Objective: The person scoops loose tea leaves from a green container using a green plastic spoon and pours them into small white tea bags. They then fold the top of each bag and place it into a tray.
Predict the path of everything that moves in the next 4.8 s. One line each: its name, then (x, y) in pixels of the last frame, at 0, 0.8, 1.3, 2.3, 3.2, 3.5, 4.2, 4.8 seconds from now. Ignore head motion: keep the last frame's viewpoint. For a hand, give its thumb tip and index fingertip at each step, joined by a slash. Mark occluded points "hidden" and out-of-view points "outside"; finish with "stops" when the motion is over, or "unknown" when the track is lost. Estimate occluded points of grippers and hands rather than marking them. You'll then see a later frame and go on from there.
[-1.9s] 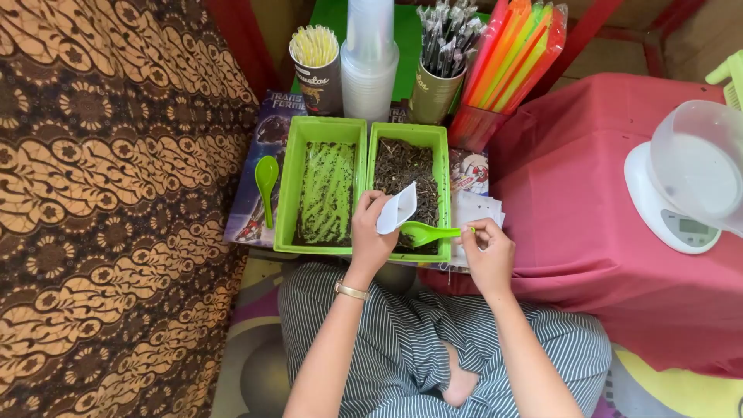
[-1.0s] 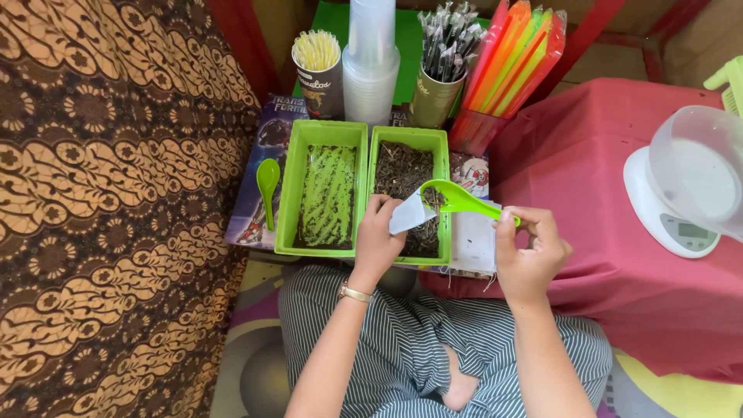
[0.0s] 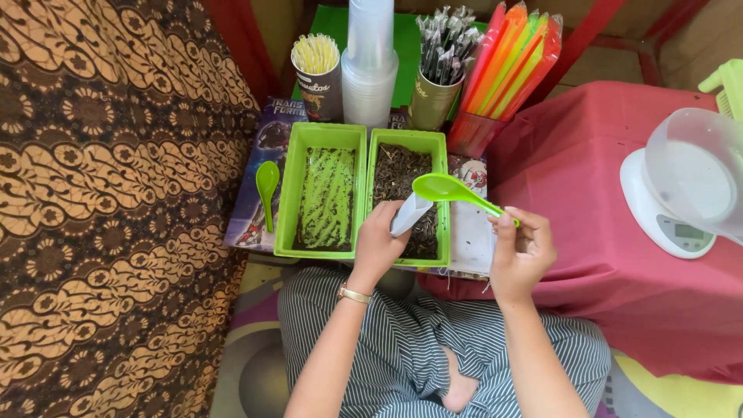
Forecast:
green plastic spoon: (453, 190) (423, 239) (407, 244) stops
white tea bag: (411, 214) (414, 208) (425, 217) (425, 211) (426, 215) (420, 217) stops
left hand: (407, 225)/(408, 206) (409, 222)/(409, 214) (415, 233)/(414, 207) (408, 221)/(407, 219) (403, 217)/(405, 218) (416, 226)/(409, 218) (417, 234)/(416, 226) (413, 225)/(412, 211)
right hand: (505, 212)/(507, 210) (449, 228)/(451, 219) (436, 220)/(430, 222) (422, 228)/(425, 221) (424, 227)/(423, 225) (422, 230)/(421, 227) (430, 224)/(426, 218) (422, 222)/(425, 222)

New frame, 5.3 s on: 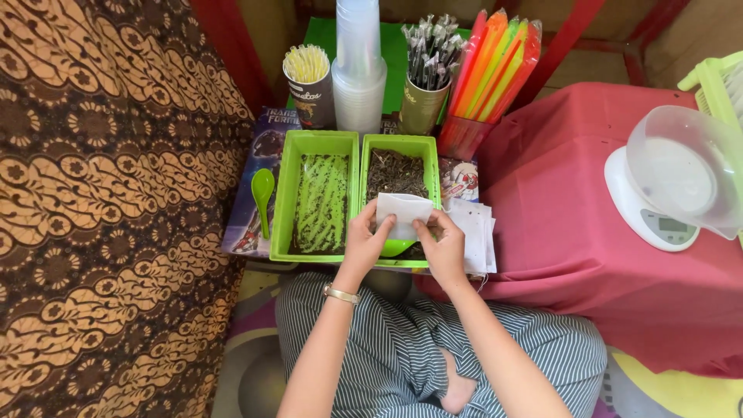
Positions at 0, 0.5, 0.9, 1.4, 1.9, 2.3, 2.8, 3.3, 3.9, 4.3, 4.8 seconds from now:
white tea bag: (403, 215) (407, 216) (419, 215) (623, 192) outside (721, 149) (721, 149) (701, 139) outside outside outside
left hand: (393, 217)/(393, 200) (397, 225)/(395, 210) (404, 222)/(403, 213) (579, 178)/(580, 175) (706, 135)/(697, 136) (660, 133)/(667, 106) (668, 141)/(670, 135) (657, 163)/(651, 147) outside outside outside
right hand: (415, 221)/(416, 218) (423, 226)/(424, 216) (438, 224)/(436, 215) (633, 200)/(636, 184) outside outside outside/(742, 155) (692, 162)/(693, 133) outside outside outside

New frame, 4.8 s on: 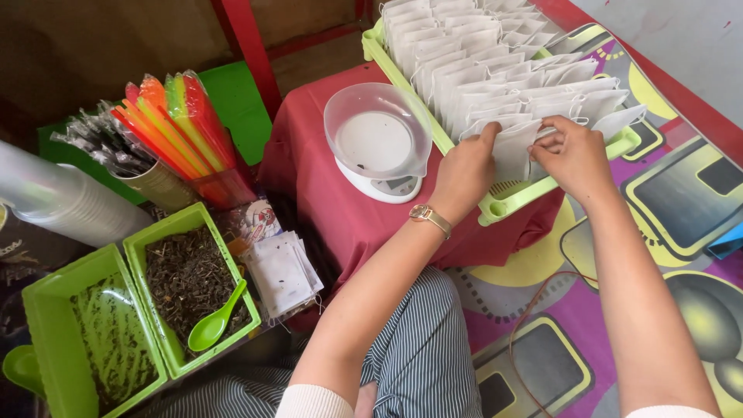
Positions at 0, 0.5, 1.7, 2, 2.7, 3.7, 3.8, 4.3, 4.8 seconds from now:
white tea bag: hidden hidden (268, 270) (268, 270) (266, 275) (286, 265) (285, 266) (246, 253) (155, 303)
left hand: (483, 160)/(494, 129) (481, 171)/(485, 121) (273, 307)/(279, 308) (280, 312)/(285, 315) (272, 303)/(261, 290) (308, 313)/(296, 298) (309, 314)/(297, 297) (278, 319)/(272, 307) (171, 318)/(172, 318)
right hand: (536, 153)/(539, 129) (551, 151)/(552, 114) (290, 294)/(280, 286) (292, 304)/(284, 295) (291, 288)/(290, 286) (307, 254)/(304, 253) (306, 250)/(302, 248) (274, 238)/(274, 235) (183, 311)/(185, 311)

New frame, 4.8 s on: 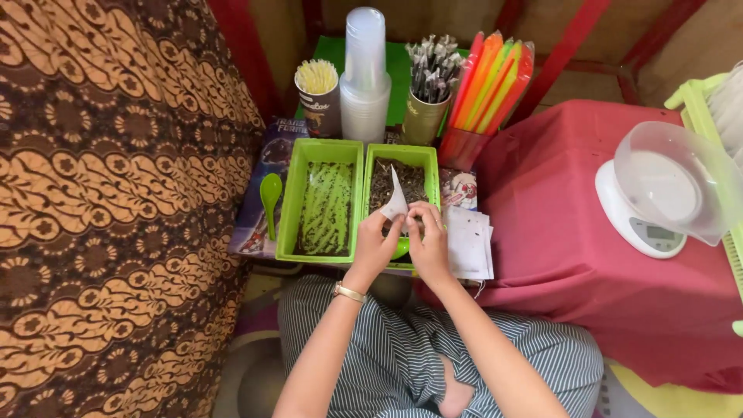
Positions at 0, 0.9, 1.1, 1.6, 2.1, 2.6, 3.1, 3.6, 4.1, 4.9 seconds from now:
white tea bag: (395, 199) (374, 205) (374, 207) (370, 203) (375, 208) (385, 204) (387, 212) (390, 214) (408, 207) (385, 223)
left hand: (405, 217)/(402, 217) (383, 224)/(390, 222) (384, 221)/(392, 220) (385, 219)/(389, 220) (384, 224)/(378, 235) (384, 230)/(386, 228) (377, 230)/(384, 220) (373, 234)/(383, 227) (375, 228)/(375, 199) (378, 225)/(379, 202)
right hand: (409, 217)/(408, 218) (392, 225)/(394, 218) (392, 227)/(396, 211) (394, 222)/(392, 210) (397, 226)/(395, 217) (398, 231)/(397, 227) (398, 231)/(393, 227) (405, 229)/(402, 228) (418, 223)/(419, 215) (410, 223)/(404, 217)

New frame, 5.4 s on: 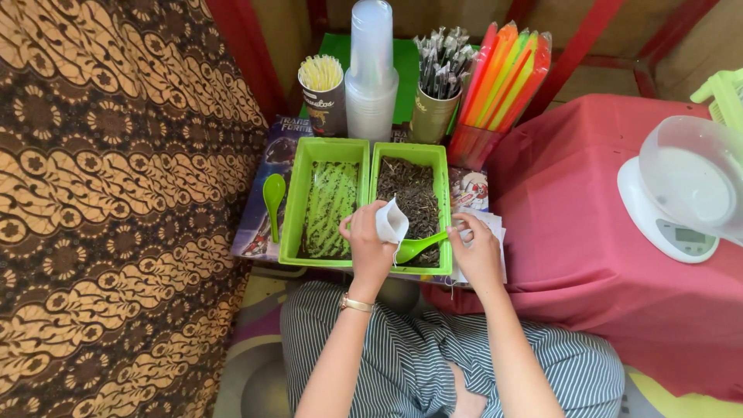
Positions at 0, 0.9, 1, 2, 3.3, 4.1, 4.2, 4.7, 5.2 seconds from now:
green plastic spoon: (420, 244) (442, 204) (438, 204) (430, 219) (451, 205) (424, 214) (422, 212) (439, 200) (429, 213)
right hand: (450, 231)/(453, 219) (454, 228)/(448, 211) (450, 233)/(443, 216) (454, 234)/(444, 225) (491, 215)/(479, 209) (447, 235)/(436, 226) (443, 237)/(434, 227) (477, 219)/(468, 208) (456, 219)/(462, 205)

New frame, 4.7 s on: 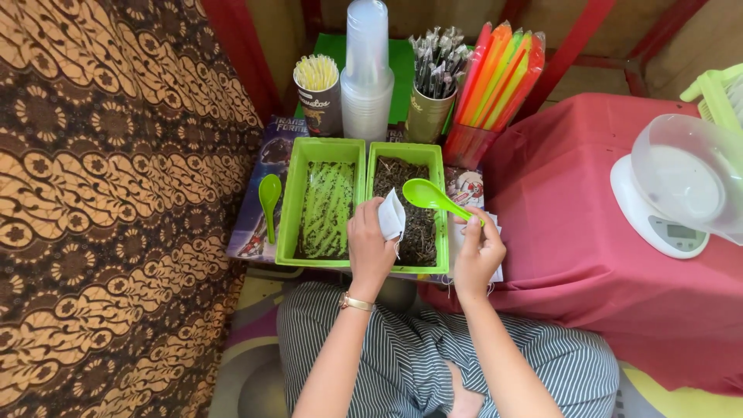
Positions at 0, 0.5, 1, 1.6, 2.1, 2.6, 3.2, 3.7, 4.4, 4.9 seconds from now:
green plastic spoon: (435, 199) (425, 212) (404, 202) (404, 202) (404, 202) (404, 202) (404, 202) (404, 202) (404, 202) hidden
white tea bag: (391, 216) (390, 218) (400, 225) (410, 216) (407, 221) (409, 218) (410, 215) (408, 224) (412, 213) (407, 210)
left hand: (390, 230)/(382, 200) (381, 229)/(386, 201) (388, 231)/(397, 213) (397, 231)/(401, 209) (402, 230)/(405, 221) (403, 229)/(404, 218) (402, 232)/(405, 230) (396, 229)/(403, 217) (400, 225)/(401, 218) (395, 224)/(397, 228)
right hand: (473, 217)/(464, 207) (452, 218)/(458, 204) (411, 226)/(414, 201) (416, 226)/(432, 214) (409, 233)/(417, 218) (411, 230)/(409, 222) (413, 230)/(415, 223) (415, 232)/(415, 215) (416, 229)/(416, 223) (422, 226)/(421, 224)

